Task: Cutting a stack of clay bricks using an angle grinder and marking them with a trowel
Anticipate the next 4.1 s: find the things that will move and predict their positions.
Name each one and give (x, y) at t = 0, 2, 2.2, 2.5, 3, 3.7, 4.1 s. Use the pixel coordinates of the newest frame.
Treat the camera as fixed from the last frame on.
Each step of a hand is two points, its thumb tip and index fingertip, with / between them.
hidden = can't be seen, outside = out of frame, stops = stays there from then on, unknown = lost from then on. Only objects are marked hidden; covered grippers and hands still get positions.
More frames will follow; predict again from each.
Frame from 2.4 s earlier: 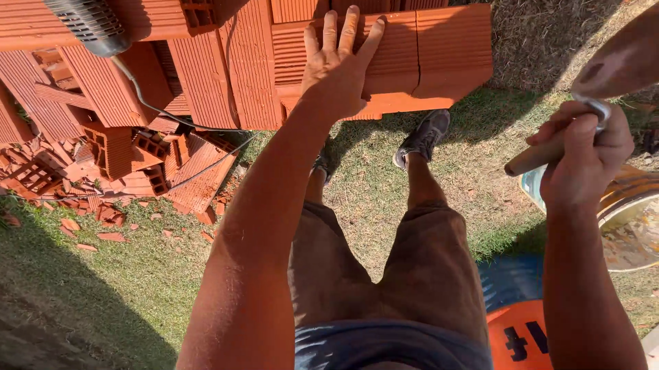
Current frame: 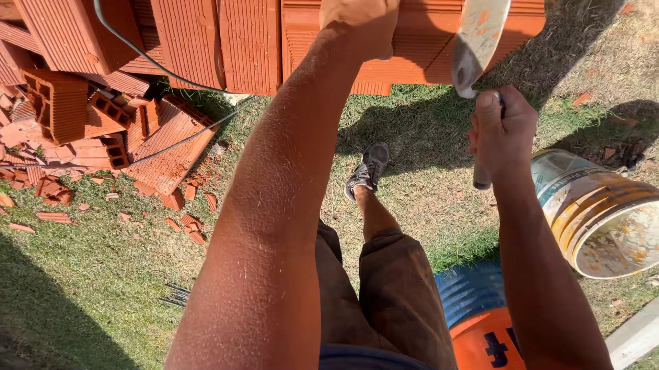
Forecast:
metal trowel: (474, 57) (630, 53) (624, 96) (622, 51) outside (625, 99) (567, 141)
right hand: (490, 91)/(478, 107) (622, 96)/(611, 105) (592, 105)/(567, 121) (632, 66)/(575, 107) (649, 74)/(631, 86) (550, 104)/(528, 130) outside/(654, 141)

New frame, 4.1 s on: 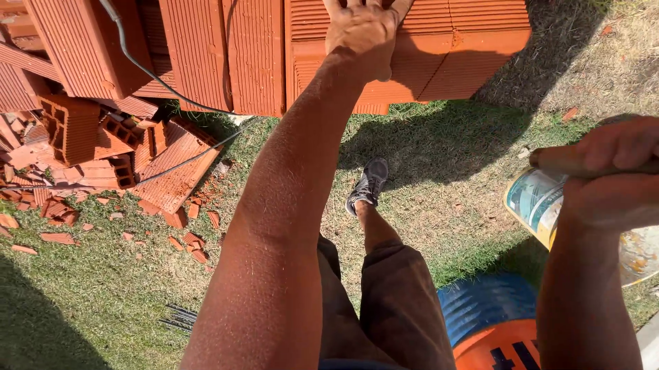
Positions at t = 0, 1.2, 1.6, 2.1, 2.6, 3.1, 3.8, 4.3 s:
metal trowel: (556, 159) (473, 74) (578, 110) (509, 76) (484, 69) (507, 86) (632, 152) (540, 80)
ribbed clay brick with a scored line: (410, 41) (413, 51) (409, 63) (414, 55) (427, 52) (414, 56) (420, 48) (418, 48)
left hand: (386, 78)/outside (383, 74)/outside (388, 92)/(415, 10) (386, 87)/(418, 15) (383, 82)/outside (385, 81)/outside (384, 81)/(417, 10) (381, 73)/outside
right hand: outside/(635, 159) (489, 111)/(496, 138) (565, 125)/(534, 159) (515, 105)/(508, 139) (493, 103)/(494, 131) (502, 115)/(494, 142) (511, 112)/(507, 138) (519, 112)/(506, 143)

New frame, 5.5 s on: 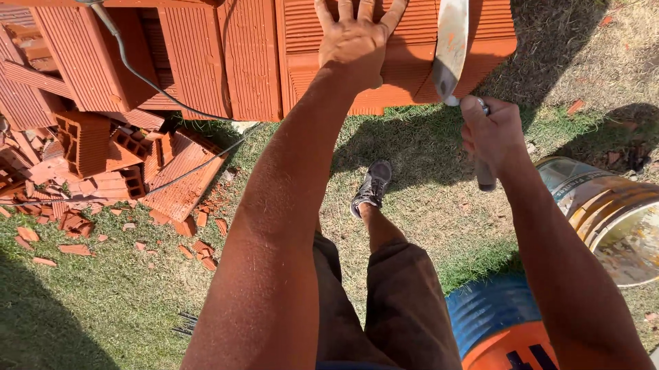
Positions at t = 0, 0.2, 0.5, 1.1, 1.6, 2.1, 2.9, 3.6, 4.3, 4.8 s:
metal trowel: (449, 64) (453, 76) (442, 71) (465, 78) (587, 115) (451, 68) (443, 88) (491, 90) (456, 65) (445, 68)
ribbed clay brick with a scored line: (402, 49) (404, 59) (399, 51) (403, 55) (400, 58) (406, 52) (407, 50) (408, 48) (409, 35) (402, 43)
left hand: (377, 78)/outside (369, 73)/(396, 6) (373, 73)/(390, 17) (374, 78)/(395, 15) (370, 72)/(399, 12) (376, 72)/(393, 23) unknown
right hand: (459, 96)/(472, 123) (460, 101)/(470, 129) (451, 110)/(454, 129) (475, 110)/(475, 137) (472, 99)/(470, 124) (461, 95)/(472, 122) (453, 116)/(460, 139) (503, 148)/(489, 156) (470, 101)/(474, 123) (460, 99)/(464, 120)

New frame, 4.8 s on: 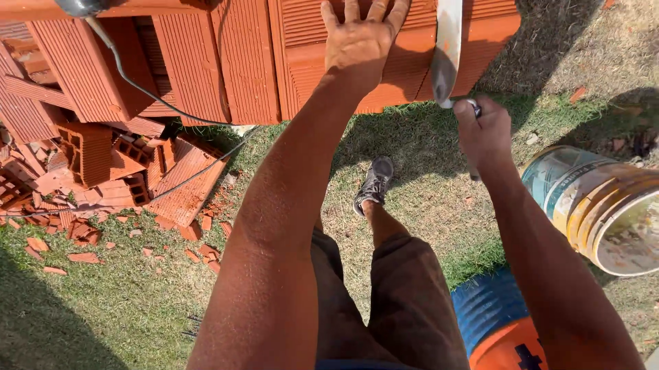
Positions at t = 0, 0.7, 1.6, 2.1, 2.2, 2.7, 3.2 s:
metal trowel: (446, 64) (446, 84) (455, 92) (427, 103) (420, 116) (433, 83) (442, 71)
ribbed clay brick with a scored line: (402, 39) (406, 54) (418, 55) (404, 55) (398, 64) (411, 24) (416, 29)
left hand: (375, 35)/outside (380, 55)/(410, 13) (394, 94)/(431, 7) (375, 97)/(414, 29) (372, 103)/(409, 40) (384, 71)/outside (385, 59)/outside
right hand: (461, 95)/(465, 115) (460, 115)/(461, 130) (466, 134)/(467, 152) (427, 141)/(429, 146) (419, 145)/(423, 145) (434, 129)/(439, 129) (440, 126)/(447, 135)

